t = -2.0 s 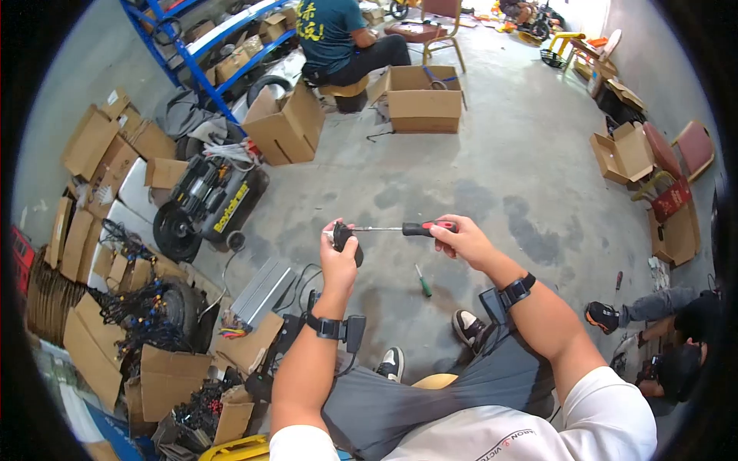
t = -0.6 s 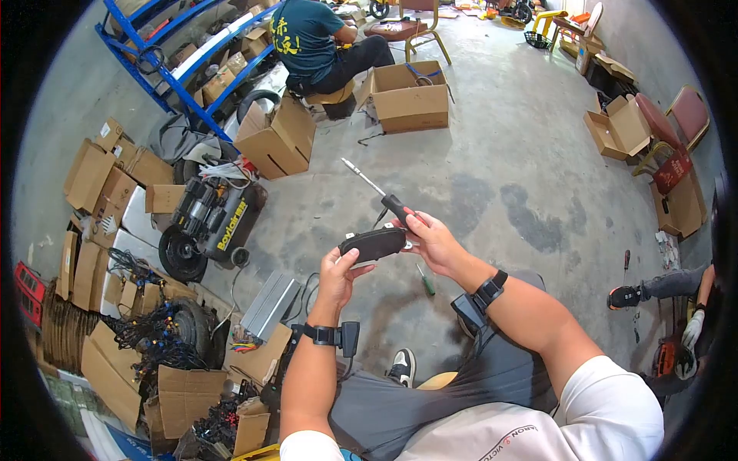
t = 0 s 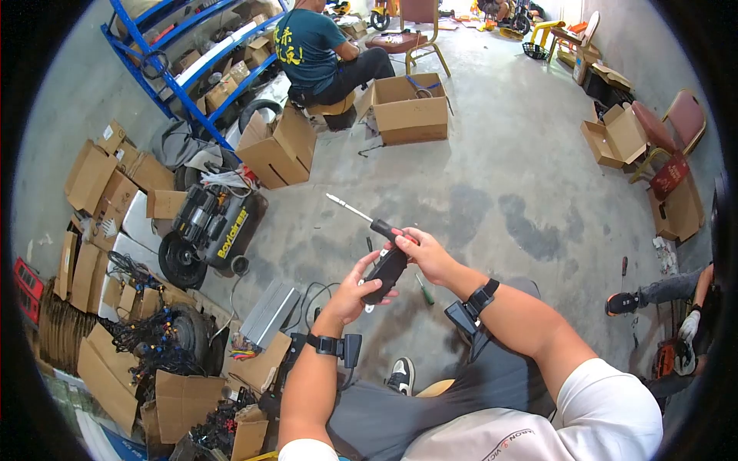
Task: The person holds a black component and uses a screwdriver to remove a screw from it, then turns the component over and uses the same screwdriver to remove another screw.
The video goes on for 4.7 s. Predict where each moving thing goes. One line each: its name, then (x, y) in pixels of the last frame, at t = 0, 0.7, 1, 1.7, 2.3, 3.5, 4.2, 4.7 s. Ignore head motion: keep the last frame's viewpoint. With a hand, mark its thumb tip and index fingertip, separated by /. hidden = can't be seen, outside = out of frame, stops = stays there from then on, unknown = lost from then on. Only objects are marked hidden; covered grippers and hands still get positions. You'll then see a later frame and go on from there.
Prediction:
black oblong component with metal brackets and cable: (386, 273) (334, 258) (322, 255) (329, 256) (329, 258) (325, 259) (327, 258) (331, 261)
red and black screwdriver: (377, 225) (385, 235) (375, 249) (376, 248) stops
left hand: (382, 282)/(381, 257) (339, 270)/(329, 254) (329, 265)/(314, 249) (333, 263)/(325, 247) (332, 258)/(330, 251) (331, 264)/(324, 251) (331, 264)/(324, 251) (336, 267)/(329, 254)
right hand: (399, 237)/(391, 232) (400, 246)/(401, 235) (398, 257)/(394, 241) (399, 258)/(396, 242) (400, 259)/(395, 242) (399, 258)/(401, 245) (399, 254)/(402, 241) (402, 247)/(408, 244)

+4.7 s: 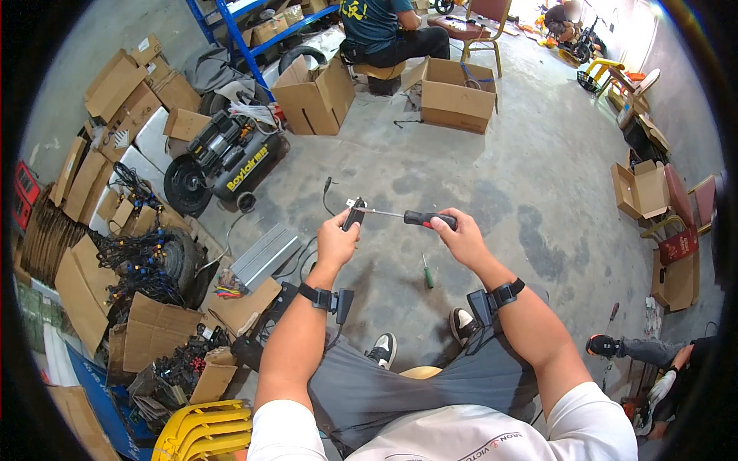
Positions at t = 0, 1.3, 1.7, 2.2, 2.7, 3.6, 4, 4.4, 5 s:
black oblong component with metal brackets and cable: (354, 216) (350, 218) (333, 218) (311, 224) (340, 228) (322, 214) (323, 217) (329, 221) (325, 216)
red and black screwdriver: (411, 217) (406, 219) (392, 218) (361, 220) (394, 217) (399, 199) (392, 202) stops
left hand: (357, 223)/(353, 208) (351, 226)/(350, 213) (338, 227)/(331, 214) (313, 234)/(309, 221) (342, 233)/(338, 223) (325, 217)/(321, 203) (321, 210)/(327, 209) (327, 212)/(330, 214) (323, 211)/(312, 210)
right hand: (433, 220)/(437, 220) (426, 227)/(430, 218) (414, 224)/(416, 219) (380, 230)/(387, 214) (414, 218)/(419, 213) (428, 201)/(427, 198) (421, 204)/(418, 200) (425, 198)/(420, 198) (422, 198)/(417, 200)

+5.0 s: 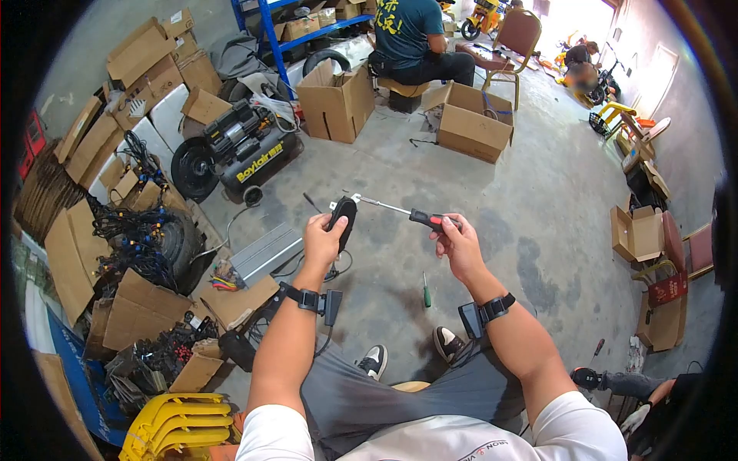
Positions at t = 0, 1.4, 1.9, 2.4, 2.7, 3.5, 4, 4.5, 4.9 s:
black oblong component with metal brackets and cable: (343, 221) (349, 225) (349, 221) (348, 224) (348, 224) (352, 228) stops
red and black screwdriver: (415, 214) (406, 223) (408, 221) (403, 225) (400, 228) (407, 230) stops
left hand: (343, 217)/(330, 214) (356, 225)/(348, 207) (355, 223)/(347, 204) (355, 227)/(345, 210) (353, 232)/(343, 214) (358, 237)/(349, 216) stops
right hand: (445, 218)/(439, 219) (434, 226)/(431, 221) (435, 226)/(433, 221) (426, 236)/(430, 224) (421, 247)/(428, 229) (431, 233)/(438, 232) (429, 236)/(443, 236) (427, 240)/(435, 232) (430, 231)/(434, 246)

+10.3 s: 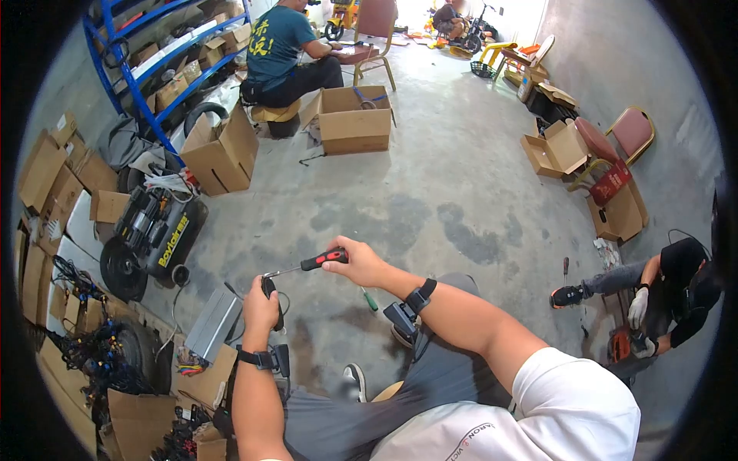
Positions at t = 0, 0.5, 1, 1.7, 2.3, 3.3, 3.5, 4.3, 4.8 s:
black oblong component with metal brackets and cable: (269, 288) (271, 284) (271, 284) (265, 279) (266, 279) (249, 271) (244, 270) stops
red and black screwdriver: (307, 264) (309, 261) (309, 259) (310, 248) (308, 250) (302, 258) stops
left hand: (273, 292)/(259, 274) (277, 290)/(261, 274) (277, 288)/(262, 272) (260, 272)/(247, 258) (262, 272)/(251, 259) (252, 268)/(238, 256) (247, 268)/(232, 256) stops
right hand: (325, 270)/(330, 253) (326, 263)/(333, 253) (327, 258)/(335, 248) (331, 246)/(332, 238) (329, 249)/(330, 240) (325, 260)/(335, 265) (323, 266)/(328, 253) (325, 257)/(327, 258) (325, 252)/(322, 255)

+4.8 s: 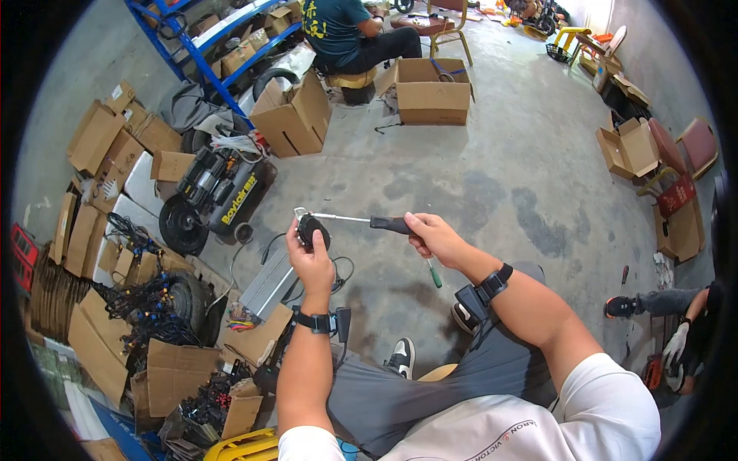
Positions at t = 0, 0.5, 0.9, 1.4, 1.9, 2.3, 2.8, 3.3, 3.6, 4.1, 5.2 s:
black oblong component with metal brackets and cable: (311, 232) (312, 232) (313, 232) (315, 233) (317, 233) (318, 233) (319, 233) (320, 234) (321, 233) (323, 234) (328, 237)
left hand: (317, 231)/(298, 218) (318, 231)/(300, 218) (319, 231)/(301, 219) (321, 232)/(303, 219) (322, 232)/(306, 219) (323, 233)/(307, 219) (324, 232)/(307, 219) (326, 234)/(309, 220) (326, 233)/(310, 218) (327, 234)/(311, 219) (332, 235)/(315, 220)

